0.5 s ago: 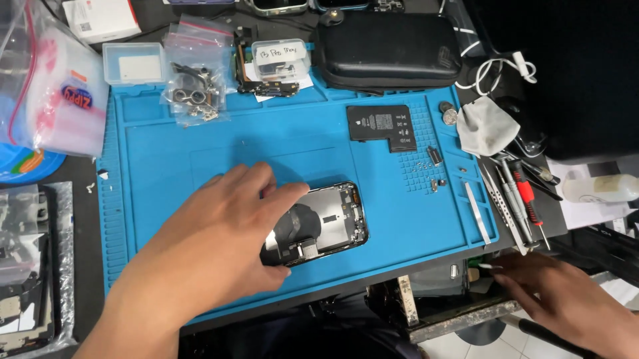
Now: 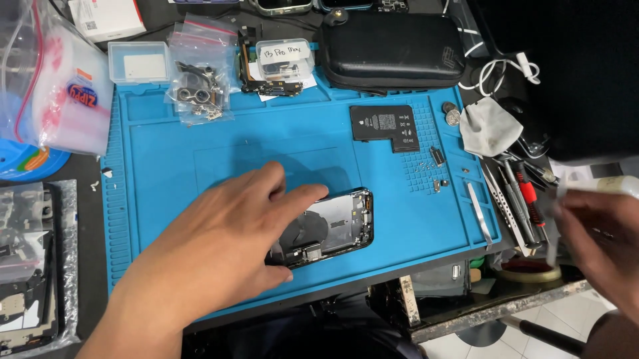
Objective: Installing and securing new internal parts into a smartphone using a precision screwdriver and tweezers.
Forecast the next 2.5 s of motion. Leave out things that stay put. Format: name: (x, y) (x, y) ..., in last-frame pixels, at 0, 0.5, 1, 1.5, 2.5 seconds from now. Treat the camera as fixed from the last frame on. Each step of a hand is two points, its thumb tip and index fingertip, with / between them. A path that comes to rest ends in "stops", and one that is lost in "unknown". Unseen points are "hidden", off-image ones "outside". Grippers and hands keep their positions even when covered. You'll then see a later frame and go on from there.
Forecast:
gray precision screwdriver: (518, 197) (518, 197) (518, 197) (518, 197) (427, 233)
thin white strip: (555, 224) (497, 191) (497, 191) (497, 191) hidden
left hand: (277, 279)/(316, 196) (281, 282)/(283, 216) (280, 270)/(297, 201) (280, 265)/(287, 214) (273, 265)/(281, 215)
right hand: (556, 216)/(551, 212) (534, 192)/(540, 185) (522, 221)/(521, 209) (520, 217)/(526, 207) (414, 256)/(463, 186)

